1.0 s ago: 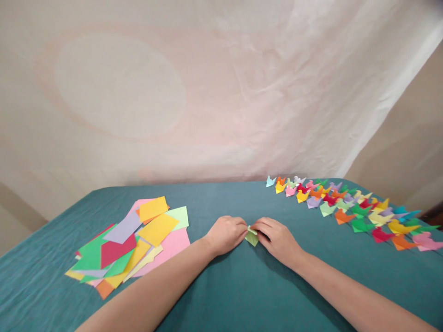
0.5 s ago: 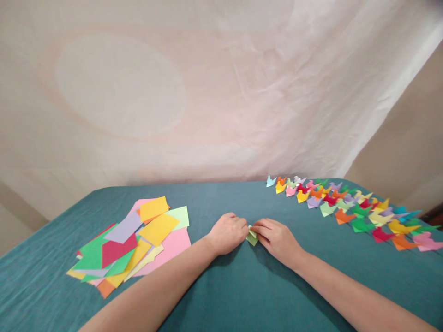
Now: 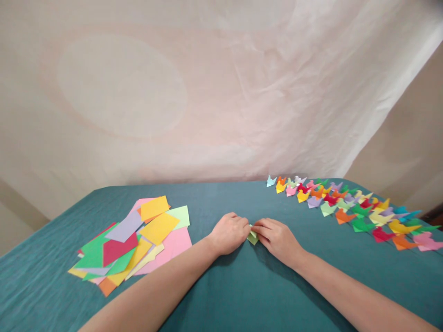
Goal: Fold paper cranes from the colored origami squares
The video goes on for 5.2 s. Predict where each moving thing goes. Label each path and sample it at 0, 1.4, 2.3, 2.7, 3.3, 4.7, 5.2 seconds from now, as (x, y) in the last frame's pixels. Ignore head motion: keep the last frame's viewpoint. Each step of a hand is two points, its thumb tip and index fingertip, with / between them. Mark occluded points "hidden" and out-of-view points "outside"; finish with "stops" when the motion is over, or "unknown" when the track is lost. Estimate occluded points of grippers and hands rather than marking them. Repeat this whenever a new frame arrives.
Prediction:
right hand: (258, 232)/(251, 232) (263, 233)/(249, 234) (262, 233)/(251, 235) (261, 234)/(249, 233) (257, 236)/(248, 236) (272, 249)/(249, 242) (278, 252)/(252, 252)

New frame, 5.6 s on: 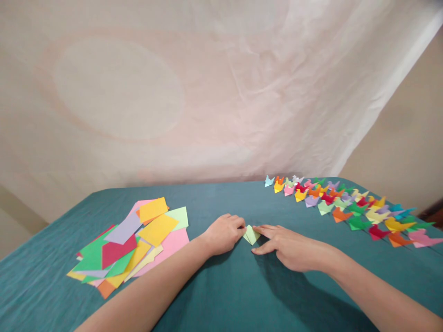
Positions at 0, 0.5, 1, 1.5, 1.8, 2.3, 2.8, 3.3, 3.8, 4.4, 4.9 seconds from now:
light green origami paper: (251, 235) (252, 236) (251, 233) (251, 233) (254, 226) (253, 223) (249, 227) stops
left hand: (244, 234)/(246, 234) (246, 237)/(250, 233) (245, 236)/(249, 233) (249, 234)/(255, 221) (248, 230)/(250, 227) (251, 231)/(251, 223) (243, 230)/(246, 232) (248, 236)/(252, 230) stops
right hand: (279, 250)/(252, 255) (277, 247)/(254, 253) (252, 236)/(257, 231) (250, 234)/(254, 232) (257, 229)/(258, 221) (261, 227)/(257, 228) (254, 233)/(251, 234) (268, 227)/(257, 225) (266, 230)/(255, 229) (265, 231)/(256, 229) (263, 233)/(254, 232)

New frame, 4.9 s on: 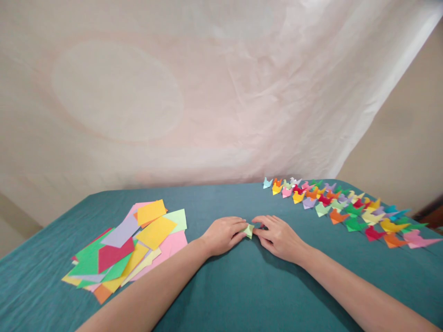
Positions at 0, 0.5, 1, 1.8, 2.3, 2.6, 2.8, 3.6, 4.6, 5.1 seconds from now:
left hand: (246, 235)/(252, 229) (245, 237)/(250, 224) (241, 231)/(247, 222) (246, 227)/(246, 222) (243, 228)/(246, 222) (242, 228)/(246, 221) (242, 228)/(246, 220) (248, 229)/(251, 223) (251, 232)/(254, 231) (249, 231)/(253, 232)
right hand: (262, 235)/(252, 234) (259, 236)/(250, 232) (260, 236)/(248, 234) (251, 224)/(247, 227) (249, 226)/(246, 227) (246, 227)/(245, 226) (245, 226)/(245, 226) (246, 229)/(246, 226) (249, 232)/(248, 233) (250, 231)/(249, 233)

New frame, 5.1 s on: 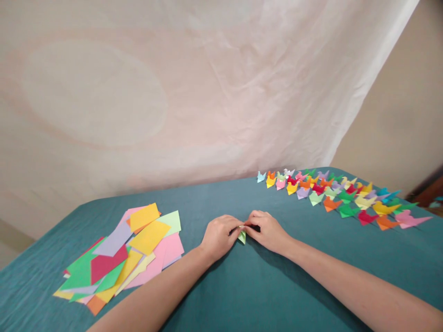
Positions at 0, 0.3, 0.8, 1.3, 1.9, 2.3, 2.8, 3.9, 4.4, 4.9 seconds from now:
left hand: (243, 228)/(247, 228) (242, 229)/(247, 228) (241, 231)/(246, 230) (239, 235)/(248, 230) (241, 239)/(249, 231) (239, 244)/(248, 232) (237, 243)/(248, 232) (236, 238)/(249, 234) stops
right hand: (245, 227)/(244, 230) (254, 230)/(247, 233) (255, 238)/(246, 240) (254, 238)/(248, 239) (253, 239)/(252, 238) (254, 238)/(252, 237) (254, 236)/(247, 236) (256, 241)/(246, 244) (254, 248)/(245, 253) (254, 233)/(245, 238)

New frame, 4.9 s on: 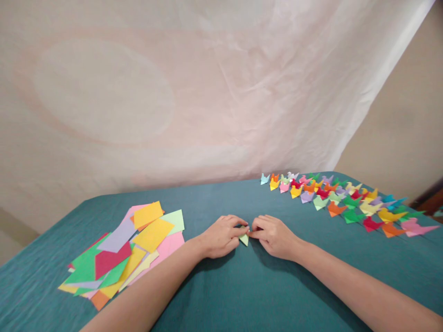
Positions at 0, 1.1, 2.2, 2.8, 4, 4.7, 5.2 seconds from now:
left hand: (239, 239)/(252, 236) (236, 234)/(248, 232) (237, 240)/(243, 230) (237, 233)/(244, 231) (242, 233)/(242, 231) (246, 230)/(243, 230) (245, 230)/(243, 230)
right hand: (257, 235)/(249, 239) (253, 237)/(244, 236) (251, 235)/(244, 233) (246, 229)/(241, 230) (246, 228)/(241, 230) (248, 230)/(244, 232) (248, 234)/(245, 234)

